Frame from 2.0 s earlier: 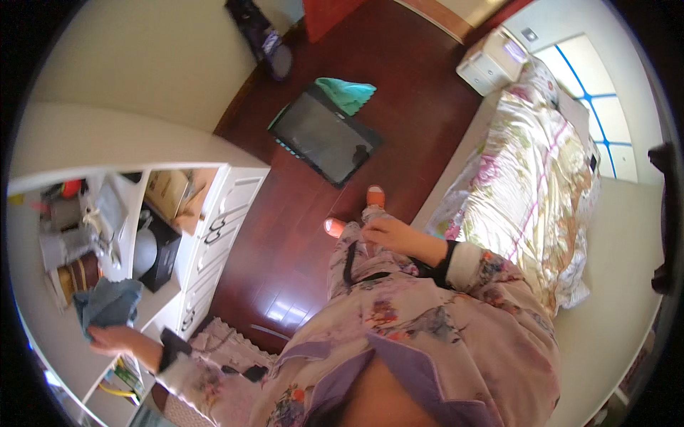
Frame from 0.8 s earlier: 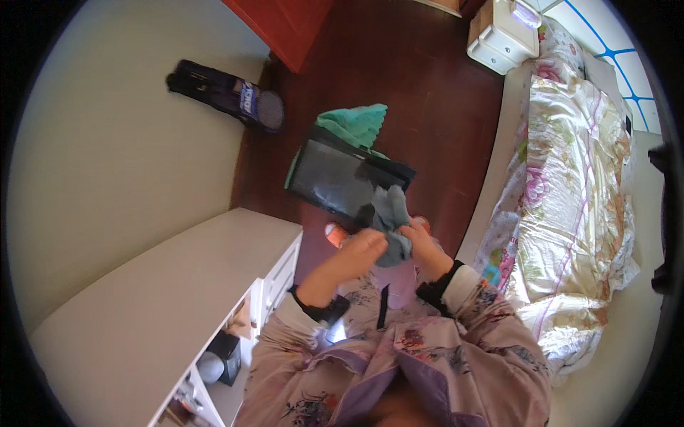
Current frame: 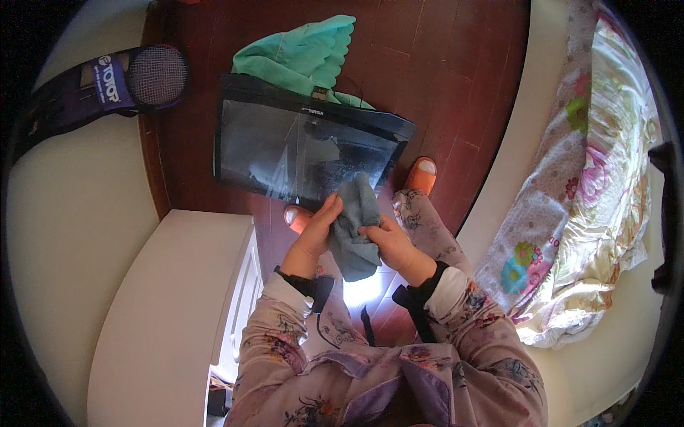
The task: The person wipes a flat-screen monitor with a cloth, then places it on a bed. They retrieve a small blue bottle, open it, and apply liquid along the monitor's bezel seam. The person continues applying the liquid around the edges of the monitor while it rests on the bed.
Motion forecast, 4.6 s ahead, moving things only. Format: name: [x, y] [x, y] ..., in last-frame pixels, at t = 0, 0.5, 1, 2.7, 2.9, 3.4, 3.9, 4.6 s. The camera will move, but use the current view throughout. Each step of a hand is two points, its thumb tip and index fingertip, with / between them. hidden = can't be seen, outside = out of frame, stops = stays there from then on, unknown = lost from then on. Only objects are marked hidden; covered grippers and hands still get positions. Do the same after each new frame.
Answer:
blue-grey cleaning cloth: [356, 227] [335, 167] [326, 120] [245, 159] [301, 188] [309, 161] [398, 127] [379, 215]
black flat-screen monitor: [308, 147] [308, 147] [308, 147] [290, 139] [294, 137] [301, 138] [305, 141] [315, 143]
left hand: [338, 198]/[347, 188] [326, 175]/[338, 171] [235, 152]/[215, 144] [200, 153]/[218, 143] [232, 140]/[217, 136] [236, 140]/[215, 134] [230, 142]/[213, 136] [230, 144]/[212, 139]
right hand: [361, 231]/[352, 217] [340, 195]/[335, 160] [341, 139]/[320, 123] [254, 178]/[236, 172] [310, 197]/[297, 196] [325, 180]/[309, 175] [393, 149]/[393, 128] [373, 204]/[382, 201]

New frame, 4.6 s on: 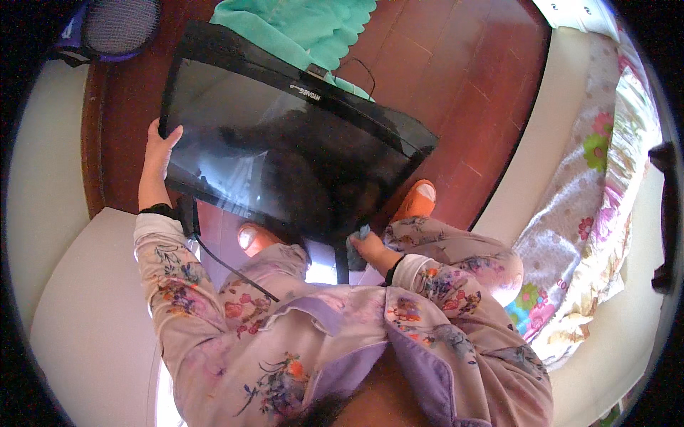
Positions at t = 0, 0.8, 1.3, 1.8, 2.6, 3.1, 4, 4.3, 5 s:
blue-grey cleaning cloth: [359, 246] [396, 206] [399, 204] [439, 176] hidden hidden hidden hidden [543, 375]
black flat-screen monitor: [291, 144] [286, 148] [282, 151] [278, 149] outside hidden [612, 332] [607, 316] [612, 314]
left hand: [182, 127]/[163, 118] [170, 95]/[176, 108] [155, 118]/[165, 124] [97, 179]/[116, 173] unknown
right hand: [354, 231]/[364, 228] [414, 177]/[401, 180] [405, 165]/[385, 164] [448, 116]/[418, 117] [594, 305]/[568, 308] [619, 307]/[606, 297] [546, 362]/[542, 344] [546, 353]/[542, 336] [551, 361]/[547, 346]

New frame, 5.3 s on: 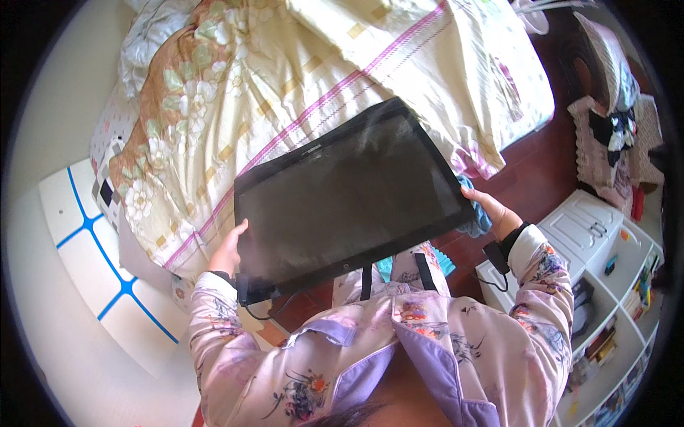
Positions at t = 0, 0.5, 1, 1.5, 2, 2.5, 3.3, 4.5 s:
blue-grey cleaning cloth: [474, 211] [494, 212] [472, 196] [457, 149] [454, 142] [330, 172] [265, 206] [453, 201]
black flat-screen monitor: [347, 201] [338, 192] [322, 183] [334, 162] [322, 161] [297, 129] [292, 126] [318, 150]
left hand: [248, 219]/[257, 225] [238, 222]/[243, 220] [238, 229]/[241, 213] [272, 230]/[254, 196] [249, 220]/[241, 189] [227, 206]/[218, 189] [224, 194]/[217, 178] [244, 208]/[237, 176]
right hand: [465, 185]/[448, 200] [463, 148]/[450, 158] [448, 128]/[445, 120] [435, 97]/[429, 91] [427, 96]/[423, 96] [292, 179]/[342, 160] [243, 223]/[263, 202] [446, 171]/[448, 166]

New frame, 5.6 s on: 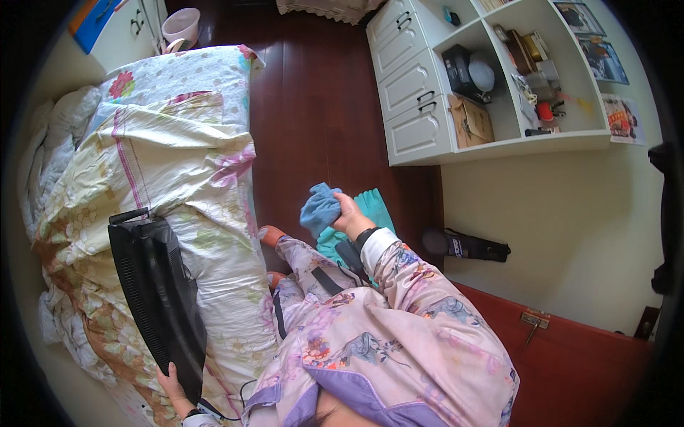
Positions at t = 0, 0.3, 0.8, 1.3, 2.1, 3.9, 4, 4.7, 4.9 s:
blue-grey cleaning cloth: [320, 209] [411, 148] [417, 126] hidden hidden hidden hidden hidden hidden
black flat-screen monitor: [160, 299] [164, 300] [166, 303] [165, 304] [194, 287] [171, 324] [171, 324] [164, 338] [169, 333]
left hand: [170, 363]/[163, 359] [172, 362]/[165, 357] [184, 359]/[169, 352] [189, 354]/[173, 348] [197, 395]/[200, 390] [209, 388]/[202, 379] [209, 389]/[202, 380] [199, 398]/[194, 384] [204, 390]/[201, 379]
right hand: [333, 191]/[323, 192] [435, 134]/[425, 133] [244, 169]/[240, 164] [128, 203]/[132, 201] [143, 185]/[144, 184] [125, 251]/[125, 252] [125, 251]/[125, 253] [130, 241]/[128, 260] [137, 239]/[134, 260]

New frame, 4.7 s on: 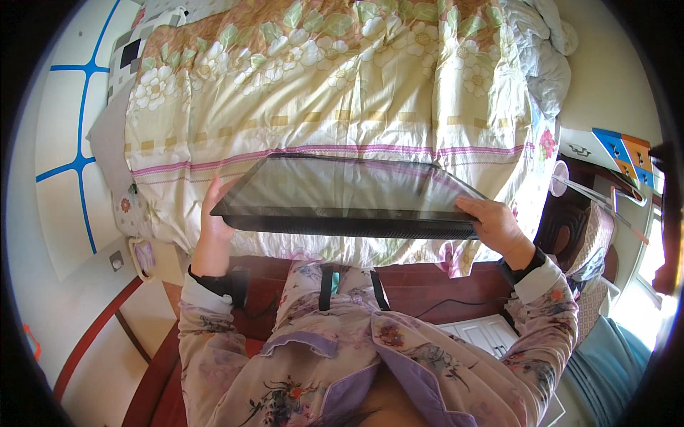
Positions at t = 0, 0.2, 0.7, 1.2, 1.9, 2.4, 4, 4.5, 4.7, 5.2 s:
black flat-screen monitor: [351, 196] [350, 198] [353, 203] [354, 203] [355, 205] [359, 207] [327, 153] stops
left hand: [221, 181]/[244, 176] [233, 189]/[243, 176] [241, 198]/[255, 184] [245, 197]/[253, 185] [239, 197]/[251, 194] [237, 200]/[248, 193] [230, 181]/[230, 161] [240, 187]/[242, 170] [241, 183]/[241, 167] [229, 178]/[230, 166]
right hand: [477, 219]/[461, 201] [473, 226]/[458, 209] [460, 233]/[450, 209] [452, 228]/[446, 205] [446, 229]/[435, 211] [468, 212]/[458, 224] [428, 197]/[425, 188] [414, 202]/[418, 187] [415, 199]/[423, 189] [419, 198]/[419, 207]

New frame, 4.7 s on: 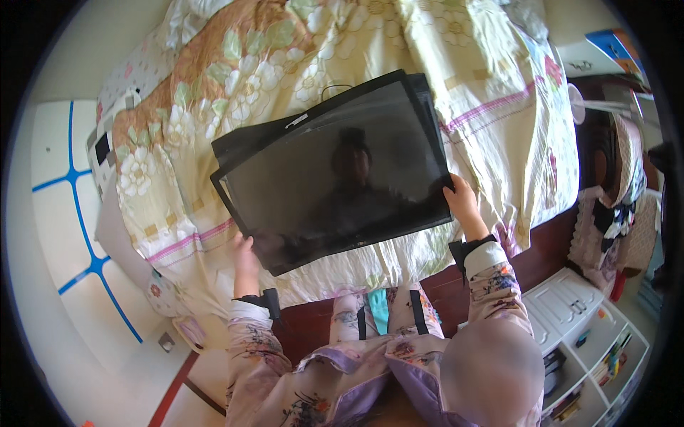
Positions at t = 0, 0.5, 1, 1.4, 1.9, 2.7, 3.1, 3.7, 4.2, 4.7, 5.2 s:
black flat-screen monitor: [333, 171] [334, 175] [342, 181] [339, 176] [337, 173] [339, 168] [343, 171] [363, 171] [397, 175] [413, 174] [406, 172]
left hand: [253, 238]/[249, 221] [240, 237]/[236, 224] [260, 225]/[246, 210] [262, 220]/[244, 210] [260, 222]/[236, 209] [263, 216]/[233, 208] [261, 217]/[233, 210] [337, 225]/[327, 195] [427, 223]/[443, 199] [427, 224]/[443, 202] [422, 227]/[445, 195]
right hand: [446, 187]/[450, 173] [450, 186]/[453, 195] [459, 201]/[459, 206] [459, 192]/[460, 196] [452, 190]/[456, 200] [441, 185]/[447, 189] [440, 186]/[444, 190] [437, 221]/[436, 212] [436, 232]/[449, 227] stops

